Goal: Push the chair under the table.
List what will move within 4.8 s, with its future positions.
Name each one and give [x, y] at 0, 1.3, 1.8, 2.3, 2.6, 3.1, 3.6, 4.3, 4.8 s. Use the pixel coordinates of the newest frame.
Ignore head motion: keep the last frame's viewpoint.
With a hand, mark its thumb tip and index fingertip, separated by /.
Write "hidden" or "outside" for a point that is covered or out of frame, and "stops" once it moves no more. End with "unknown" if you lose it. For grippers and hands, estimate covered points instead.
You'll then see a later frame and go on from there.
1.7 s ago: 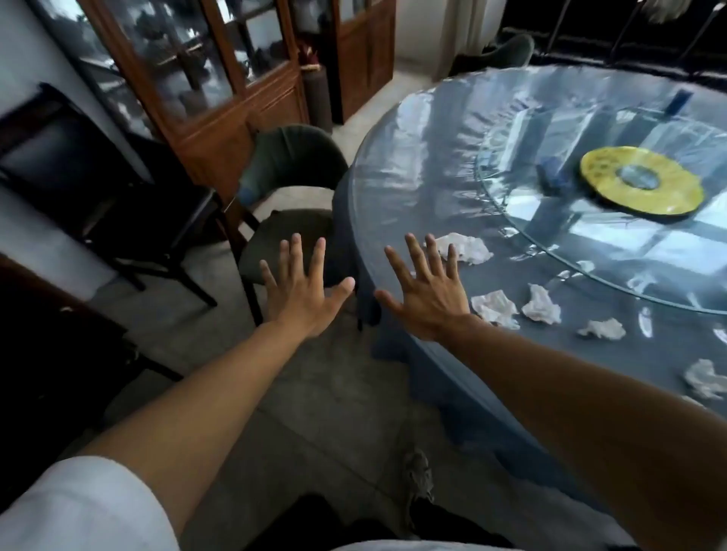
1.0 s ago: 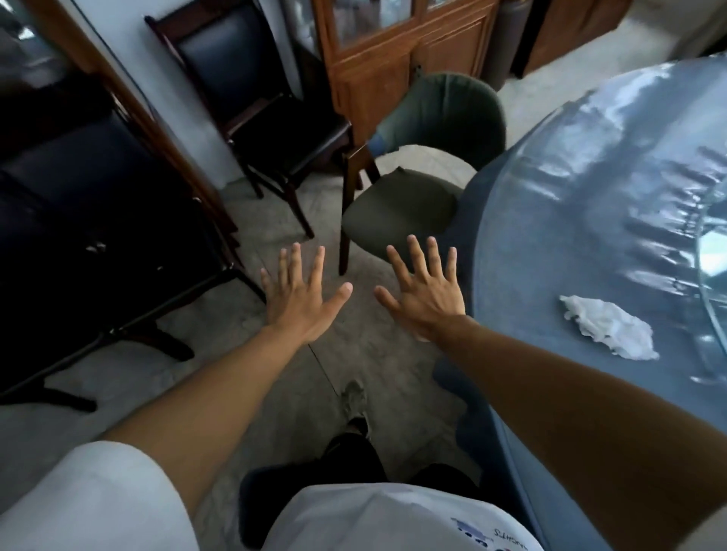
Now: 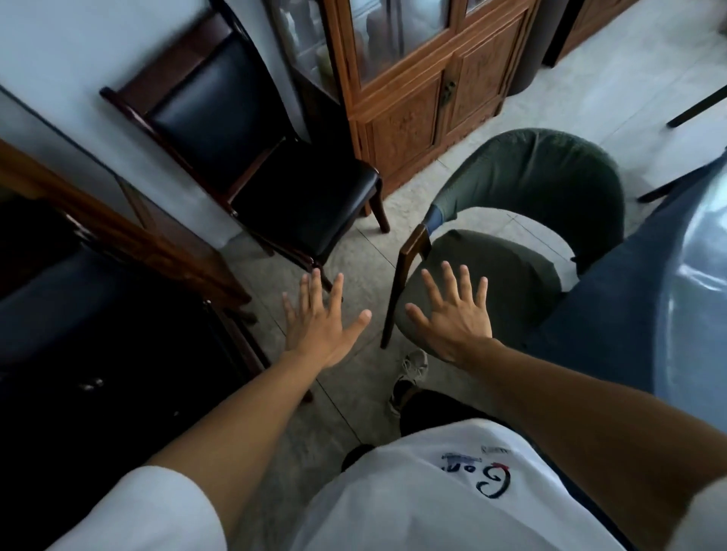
green upholstered wooden armchair: [505, 248] [505, 248] [505, 248] [505, 248] [505, 248] [503, 251] [501, 254] [483, 283] [474, 316]
left hand: [365, 306]/[334, 269] [426, 154]/[447, 137] [422, 153]/[451, 133] [530, 129]/[565, 128] [581, 140]/[612, 146] [567, 157]/[590, 168] [556, 153]/[575, 165] [473, 186]/[506, 175] [438, 248]/[444, 242]
right hand: [410, 299]/[426, 266] [450, 167]/[483, 182] [446, 182]/[481, 201] [509, 158]/[538, 186] [520, 122]/[546, 160] [510, 133]/[545, 157] [494, 143]/[532, 156] [423, 213]/[456, 205] [405, 299]/[431, 285]

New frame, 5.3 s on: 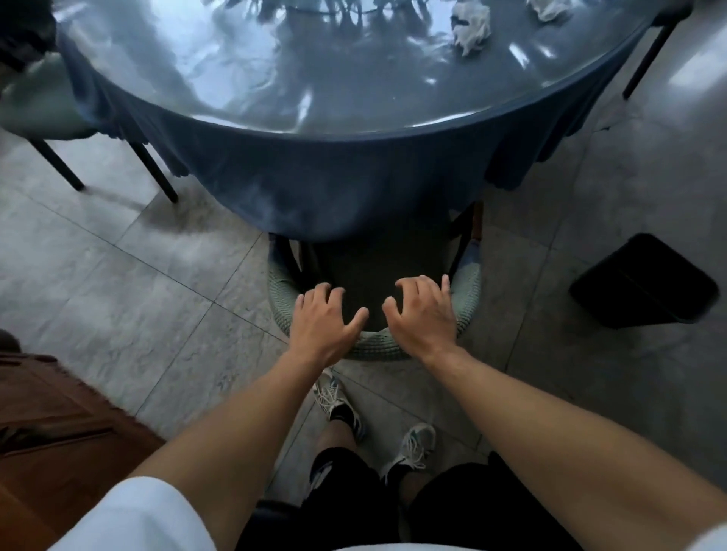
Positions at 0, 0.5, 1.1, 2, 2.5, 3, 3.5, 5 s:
green upholstered wooden armchair: [375, 290] [374, 287] [367, 247] [362, 196] [360, 187] [358, 184] [363, 190] hidden
left hand: [364, 306]/[340, 294] [363, 292]/[349, 278] [354, 222]/[344, 209] [344, 141]/[331, 119] [341, 124]/[328, 107] [338, 119]/[330, 113] [340, 120]/[331, 115] [223, 126]/[186, 112]
right hand: [391, 299]/[398, 289] [396, 298]/[394, 287] [389, 225]/[389, 208] [379, 144]/[381, 129] [375, 124]/[377, 113] [372, 122]/[374, 115] [374, 123]/[375, 115] [254, 107]/[260, 101]

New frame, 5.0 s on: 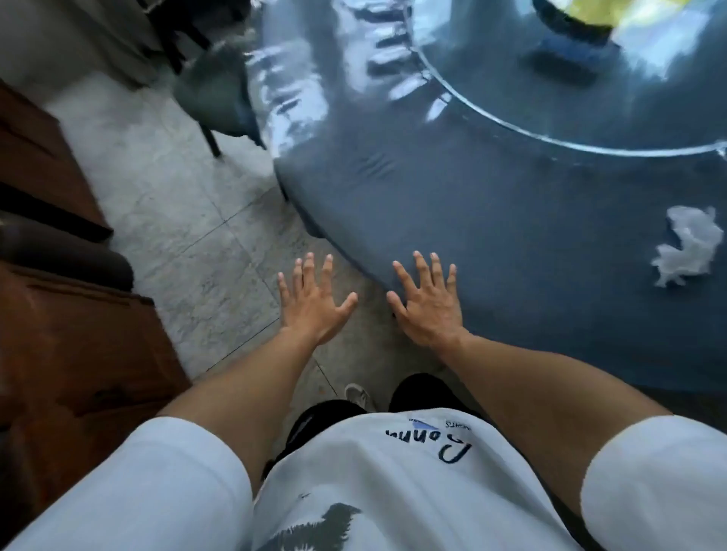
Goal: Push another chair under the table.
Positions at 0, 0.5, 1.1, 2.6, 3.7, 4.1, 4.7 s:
left hand: [353, 292]/[326, 255] [240, 274]/[206, 258] [149, 222]/[122, 220] [22, 90]/[12, 94] outside outside outside
right hand: [391, 293]/[399, 263] [268, 262]/[277, 231] [161, 201]/[170, 176] [29, 66]/[47, 57] outside outside outside

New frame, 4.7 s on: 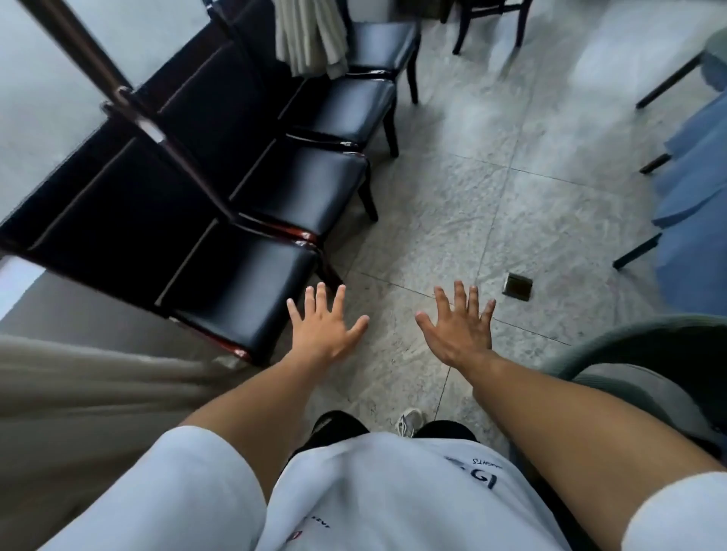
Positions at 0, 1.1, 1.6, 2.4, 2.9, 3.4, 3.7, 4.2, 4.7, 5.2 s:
green upholstered wooden armchair: [636, 392] [636, 392] [636, 392] [634, 434] [631, 438] [616, 425] [597, 426] [570, 443] [596, 477] [629, 506]
left hand: [367, 311]/[342, 281] [531, 182]/[530, 162] [668, 223]/[685, 210] outside [726, 350]/[712, 365] [678, 340]/[669, 321] [639, 336]/[623, 320] [556, 369]/[546, 352] [573, 421]/[600, 436] [615, 468]/[642, 481]
right hand: [422, 308]/[443, 283] [573, 218]/[606, 220] [684, 268]/[723, 287] [696, 334]/[678, 367] [686, 346]/[658, 357] [645, 338]/[631, 353] [603, 338]/[597, 355] [539, 402]/[539, 411] [568, 453]/[574, 465] [620, 512]/[632, 525]

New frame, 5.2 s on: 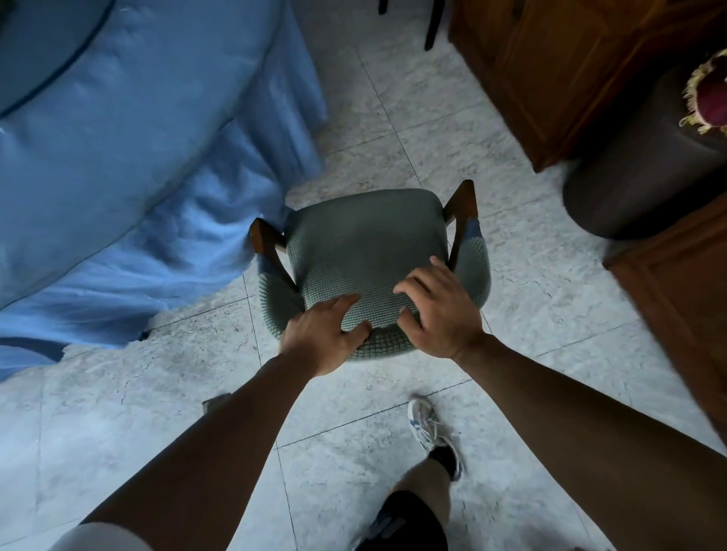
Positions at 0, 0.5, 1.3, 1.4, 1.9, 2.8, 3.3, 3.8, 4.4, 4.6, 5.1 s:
green upholstered wooden armchair: [369, 267] [395, 212] [464, 196] [471, 198] [439, 193] [280, 175] [227, 174] [198, 169] [170, 162] stops
left hand: [369, 316]/[359, 288] [400, 269]/[379, 247] [468, 253]/[435, 250] [477, 256]/[442, 254] [418, 222]/[366, 235] [273, 196]/[231, 200] [213, 185]/[172, 181] [172, 171]/[137, 170] [146, 166]/[117, 162] [147, 167]/[118, 163] [149, 169]/[122, 166]
right hand: [406, 300]/[404, 285] [430, 249]/[425, 237] [490, 216]/[473, 213] [495, 215]/[478, 214] [442, 207]/[412, 197] [293, 175]/[274, 161] [241, 160]/[220, 148] [203, 152]/[184, 138] [179, 144]/[162, 134] stops

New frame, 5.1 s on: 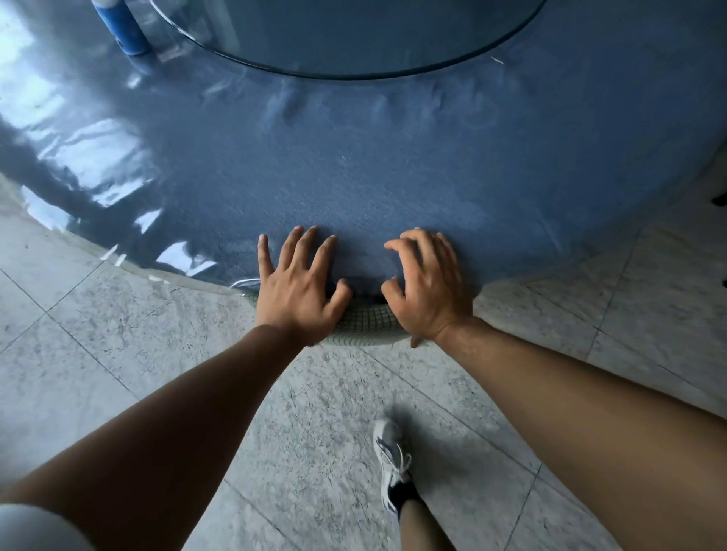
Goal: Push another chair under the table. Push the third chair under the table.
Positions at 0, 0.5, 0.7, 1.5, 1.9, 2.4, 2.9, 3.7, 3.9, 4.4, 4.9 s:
green upholstered wooden armchair: [363, 316] [363, 308] [354, 309] [103, 319] hidden hidden hidden hidden hidden hidden hidden
left hand: [342, 275]/[327, 235] [340, 279]/[316, 241] [322, 282]/[288, 246] outside outside outside outside outside outside outside outside
right hand: [395, 278]/[394, 247] [383, 279]/[389, 240] [374, 276]/[383, 239] outside outside outside outside outside outside outside outside

